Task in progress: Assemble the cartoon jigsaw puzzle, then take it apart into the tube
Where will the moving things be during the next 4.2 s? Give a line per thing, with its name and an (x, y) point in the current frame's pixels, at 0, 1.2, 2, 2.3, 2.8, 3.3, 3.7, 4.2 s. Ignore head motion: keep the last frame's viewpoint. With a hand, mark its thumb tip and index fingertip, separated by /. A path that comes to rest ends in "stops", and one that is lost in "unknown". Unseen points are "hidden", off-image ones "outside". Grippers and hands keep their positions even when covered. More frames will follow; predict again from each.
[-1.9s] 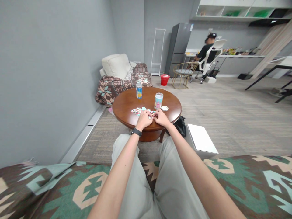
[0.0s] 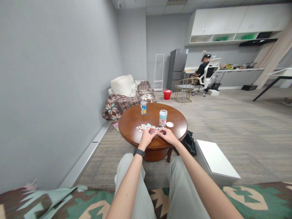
left hand: (158, 132)/(156, 131) (151, 131)/(152, 130) (157, 134)/(154, 134) (158, 135)/(156, 134) (157, 135)/(156, 134) (156, 133)/(156, 134) stops

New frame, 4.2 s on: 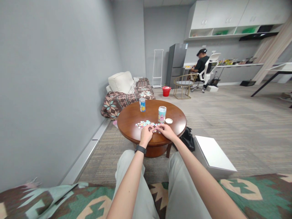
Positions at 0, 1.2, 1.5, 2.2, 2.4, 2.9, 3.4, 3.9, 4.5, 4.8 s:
left hand: (154, 129)/(154, 130) (153, 129)/(155, 130) (153, 129)/(154, 129) (155, 129)/(155, 130) (158, 129)/(157, 130) (152, 127)/(153, 128) (151, 128)/(153, 129) (146, 128)/(143, 123) (140, 126)/(139, 121) (139, 126)/(139, 122)
right hand: (157, 128)/(156, 129) (157, 128)/(157, 129) (157, 128)/(156, 130) (159, 127)/(160, 122) (157, 129)/(158, 125) (164, 124)/(163, 122) (168, 127)/(169, 126) (158, 131)/(156, 129) (147, 128)/(146, 124) (147, 129)/(146, 126)

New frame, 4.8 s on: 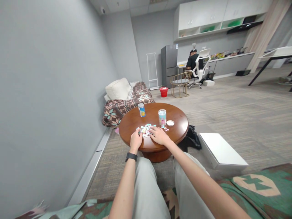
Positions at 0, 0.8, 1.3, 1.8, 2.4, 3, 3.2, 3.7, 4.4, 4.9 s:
left hand: (141, 133)/(141, 129) (146, 134)/(147, 131) (144, 134)/(145, 130) (145, 136)/(145, 130) (146, 135)/(148, 131) (143, 134)/(142, 131) (145, 134)/(144, 130) (145, 134)/(144, 130) (146, 135)/(147, 136) (145, 136)/(143, 131)
right hand: (150, 135)/(148, 131) (151, 134)/(149, 132) (153, 133)/(150, 129) (154, 132)/(150, 129) (156, 130)/(156, 128) (157, 130)/(157, 130) (155, 131)/(154, 131) (154, 132)/(151, 131) (157, 136)/(150, 131) (160, 132)/(155, 129)

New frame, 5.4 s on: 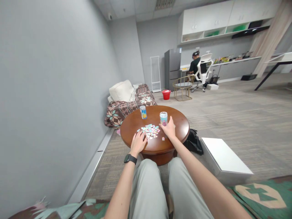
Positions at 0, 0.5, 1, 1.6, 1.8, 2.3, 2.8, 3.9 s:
light blue and pink puzzle tube: (164, 119) (162, 124) (158, 126) (157, 127) (157, 128) (158, 125) (166, 122) (160, 125)
left hand: (146, 138)/(145, 132) (146, 137)/(141, 131) (141, 136)/(142, 134) (144, 134)/(144, 134) (149, 126)/(151, 126) (146, 127)/(147, 126) (148, 136)/(148, 135) (146, 131)/(147, 132)
right hand: (161, 124)/(167, 117) (160, 129)/(163, 124) (160, 131)/(159, 124) (159, 133)/(158, 125) (159, 133)/(157, 125) (159, 131)/(159, 123) (163, 126)/(166, 122) (159, 130)/(161, 123)

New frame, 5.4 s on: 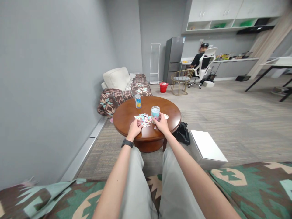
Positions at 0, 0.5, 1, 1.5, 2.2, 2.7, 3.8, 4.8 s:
left hand: (141, 126)/(141, 123) (149, 110)/(149, 110) (141, 118)/(142, 116) (143, 125)/(143, 124) (144, 112)/(146, 113) (147, 119)/(149, 120) (154, 128)/(154, 128) (143, 118)/(146, 114)

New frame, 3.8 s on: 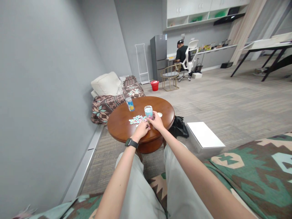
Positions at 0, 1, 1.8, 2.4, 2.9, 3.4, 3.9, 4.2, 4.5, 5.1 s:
light blue and pink puzzle tube: (149, 113) (147, 114) (149, 114) (141, 120) (141, 121) (147, 114) (147, 114) (147, 114) (146, 115) (142, 124)
left hand: (149, 129)/(150, 129) (137, 120)/(139, 117) (138, 127)/(138, 126) (136, 123)/(135, 124) (136, 123)/(136, 123) (143, 128)/(141, 127) (143, 129)/(142, 130) (143, 130)/(141, 128) (140, 125)/(137, 126) (138, 125)/(137, 125)
right hand: (148, 119)/(150, 112) (147, 120)/(147, 112) (147, 119)/(149, 112) (147, 122)/(144, 115) (147, 123)/(142, 116) (146, 120)/(148, 114) (146, 120)/(148, 114) (146, 120)/(148, 113) (148, 120)/(147, 112) (147, 124)/(141, 118)

